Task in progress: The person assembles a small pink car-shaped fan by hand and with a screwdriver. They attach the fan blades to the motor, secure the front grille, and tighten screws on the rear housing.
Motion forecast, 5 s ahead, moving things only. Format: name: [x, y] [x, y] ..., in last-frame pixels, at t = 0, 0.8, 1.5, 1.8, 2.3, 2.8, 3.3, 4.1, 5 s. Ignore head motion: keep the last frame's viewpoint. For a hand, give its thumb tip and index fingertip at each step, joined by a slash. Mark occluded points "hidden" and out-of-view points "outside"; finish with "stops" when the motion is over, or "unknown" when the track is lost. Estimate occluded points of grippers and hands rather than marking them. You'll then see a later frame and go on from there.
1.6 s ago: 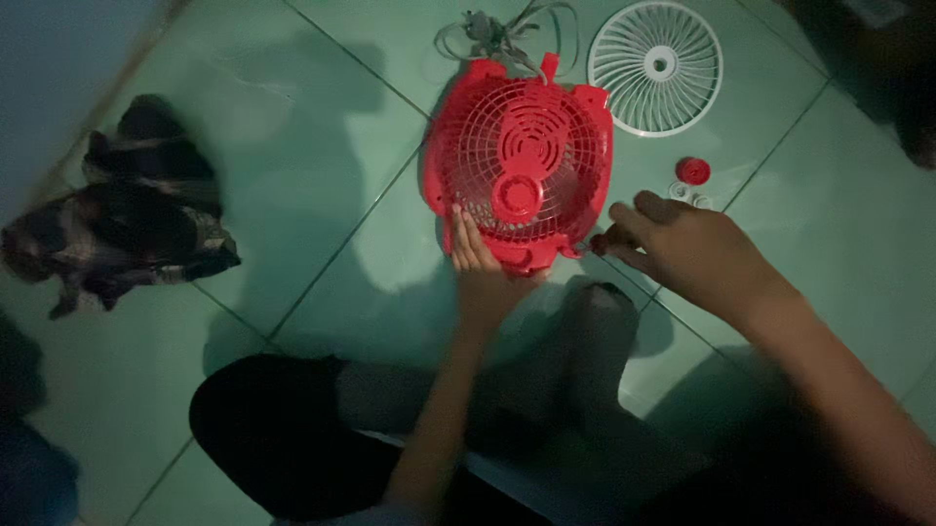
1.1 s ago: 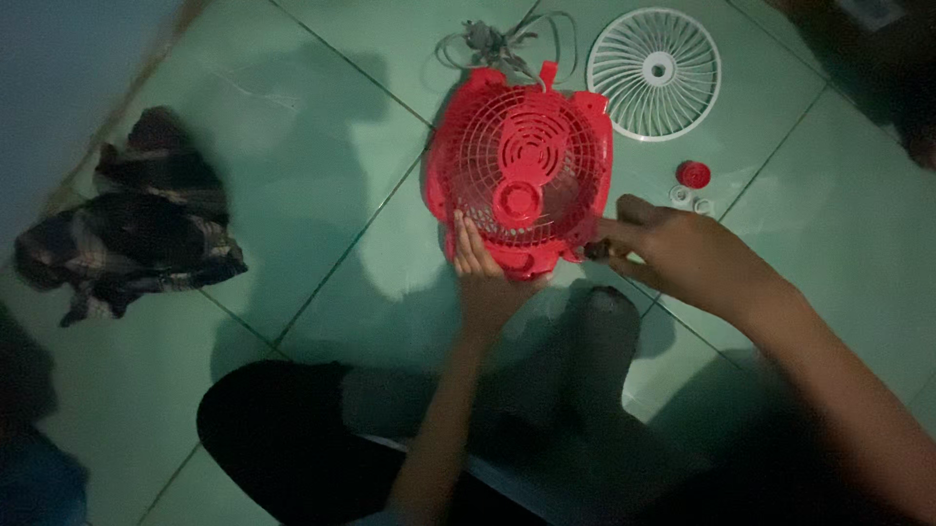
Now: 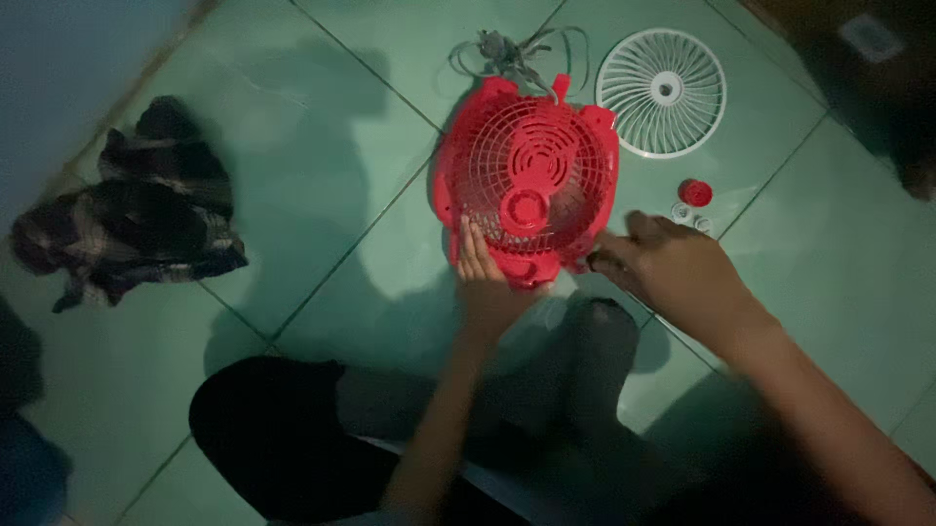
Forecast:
right hand: [595, 273]/[604, 249] [617, 255]/[659, 248] [617, 279]/[638, 252] [619, 270]/[656, 255] [634, 289]/[633, 254] [639, 270]/[656, 241] [611, 264]/[655, 239] [601, 263]/[647, 242] [597, 280]/[587, 247]

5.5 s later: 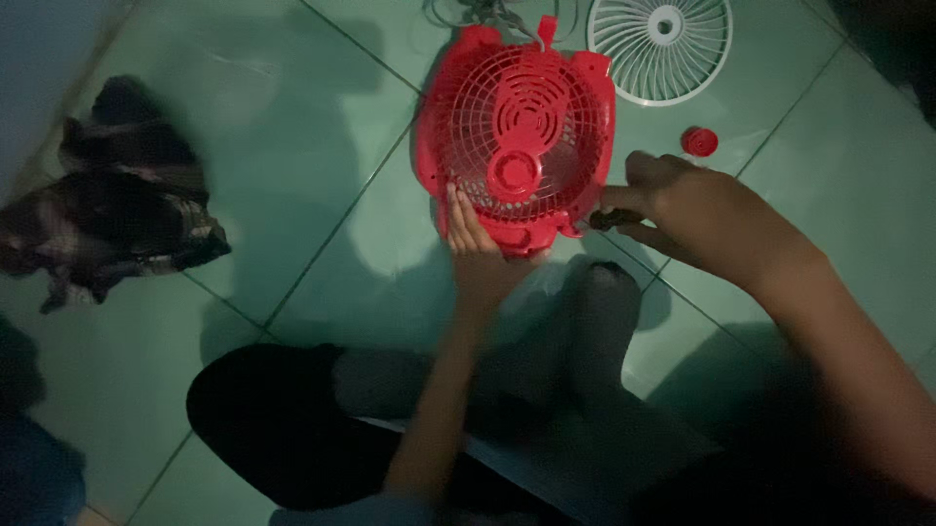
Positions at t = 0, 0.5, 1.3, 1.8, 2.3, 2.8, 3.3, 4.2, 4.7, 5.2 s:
left hand: [549, 250]/[459, 194] [550, 251]/[459, 193] [562, 106]/[534, 33] [559, 110]/[545, 56] [561, 114]/[544, 57] [557, 115]/[540, 63] [557, 111]/[536, 55] stops
right hand: [617, 231]/[593, 200] [582, 239]/[603, 195] [596, 223]/[635, 213] [596, 215]/[635, 213] [593, 228]/[621, 216] [619, 263]/[633, 213] [605, 241]/[609, 202] [602, 238]/[592, 205] [602, 251]/[582, 207] [590, 241]/[607, 202]

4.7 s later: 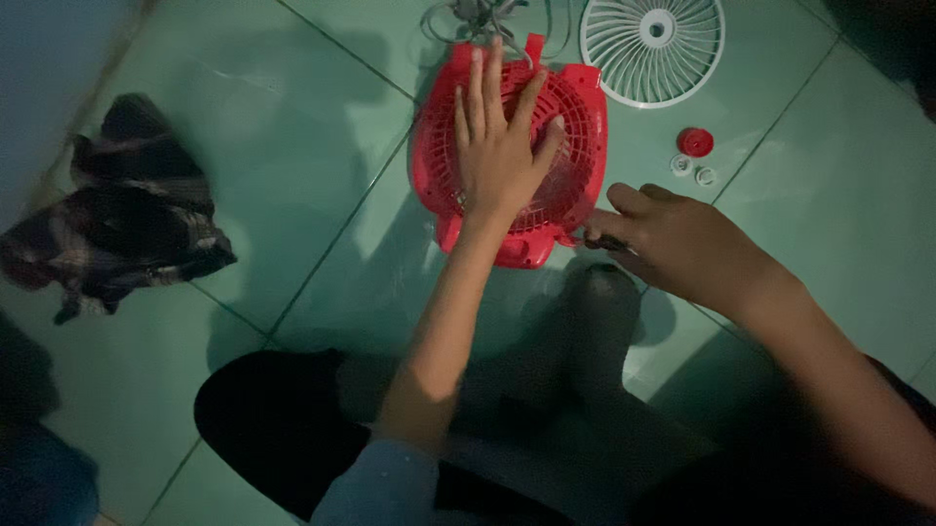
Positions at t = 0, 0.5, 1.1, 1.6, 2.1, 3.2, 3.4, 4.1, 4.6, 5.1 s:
left hand: [558, 121]/[538, 66] [558, 121]/[533, 64] [559, 121]/[520, 61] [559, 121]/[528, 65] [566, 123]/[539, 64] [558, 115]/[523, 51] [558, 118]/[523, 45] [557, 117]/[530, 47] [563, 110]/[527, 40] [560, 113]/[544, 41]
right hand: [600, 264]/[579, 219] [588, 254]/[605, 214] [587, 247]/[624, 219] [601, 248]/[616, 229] [610, 245]/[635, 221] [594, 249]/[606, 218] [590, 256]/[596, 221] [596, 225]/[634, 209] [605, 215]/[632, 199] [596, 226]/[618, 209]

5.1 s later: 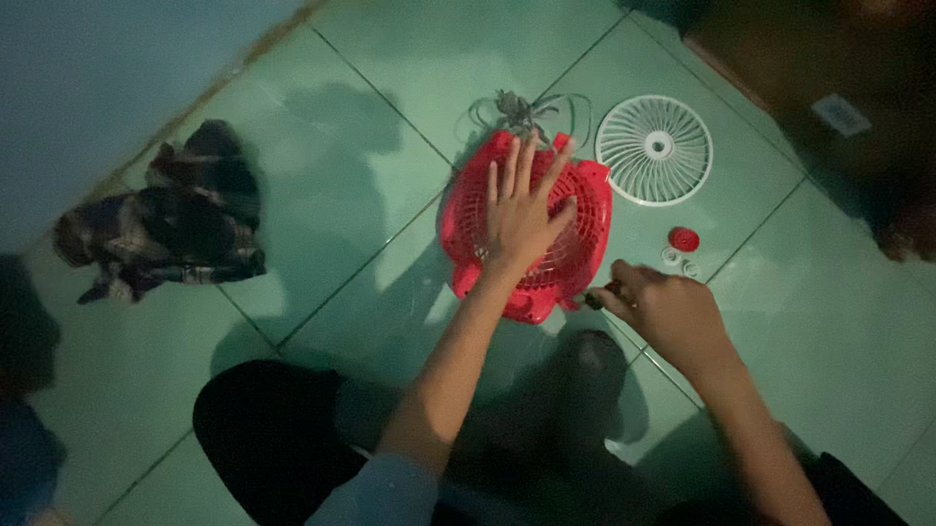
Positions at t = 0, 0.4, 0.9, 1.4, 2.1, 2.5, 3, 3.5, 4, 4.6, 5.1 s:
left hand: [572, 202]/[565, 145] [570, 203]/[560, 151] [573, 198]/[558, 144] [572, 199]/[561, 148] [572, 194]/[555, 149] [570, 196]/[553, 148] [567, 202]/[556, 160] [570, 201]/[550, 143] [564, 201]/[548, 163] [564, 200]/[536, 153] [564, 202]/[546, 144]
right hand: [595, 298]/[615, 287] [601, 301]/[630, 298] [597, 308]/[629, 292] [588, 295]/[622, 280] [605, 315]/[608, 295] [599, 306]/[607, 287] [596, 318]/[595, 289] [618, 329]/[627, 288] [608, 320]/[587, 291] [612, 315]/[602, 292] [601, 310]/[617, 286]

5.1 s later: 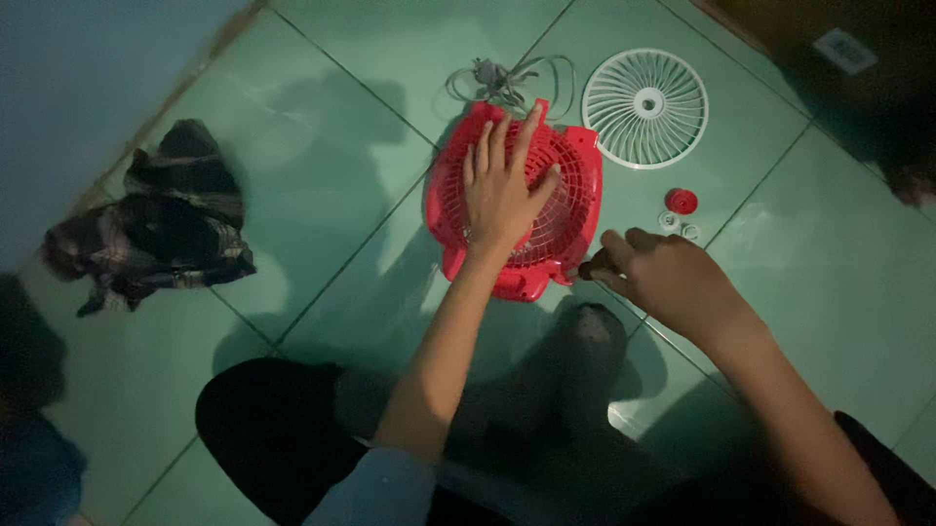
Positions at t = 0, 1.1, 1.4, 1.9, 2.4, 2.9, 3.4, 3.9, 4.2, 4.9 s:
right hand: [597, 282]/[614, 256] [587, 280]/[627, 264] [601, 287]/[604, 264] [595, 285]/[606, 263] [596, 270]/[628, 262] [601, 282]/[627, 275] [595, 284]/[625, 274] [596, 267]/[630, 258] [582, 281]/[608, 262] [620, 289]/[616, 257]

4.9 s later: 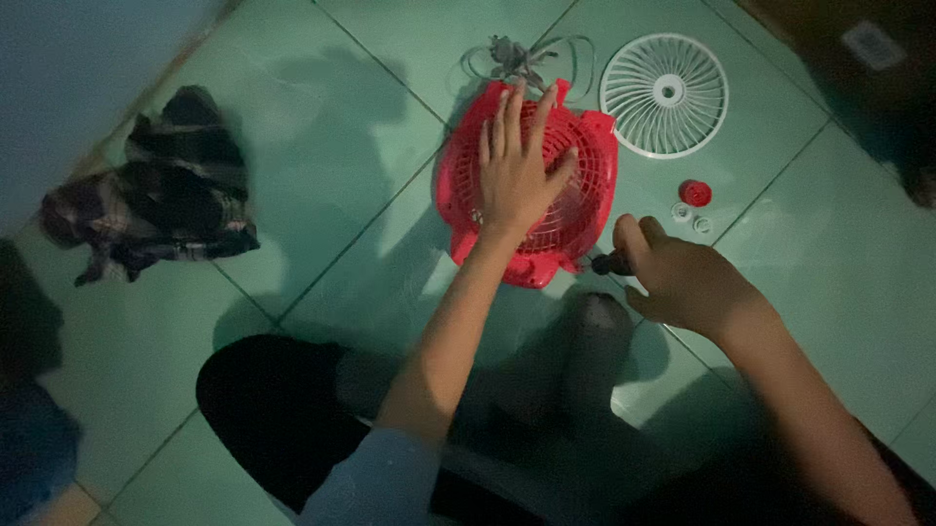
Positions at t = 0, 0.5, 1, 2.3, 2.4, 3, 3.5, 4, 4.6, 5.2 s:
right hand: [630, 277]/[627, 245] [614, 274]/[627, 238] [598, 273]/[634, 251] [598, 260]/[644, 250] [604, 275]/[620, 252] [616, 273]/[633, 247] [603, 259]/[647, 255] [612, 255]/[648, 268] [608, 248]/[644, 253] [592, 257]/[633, 256]

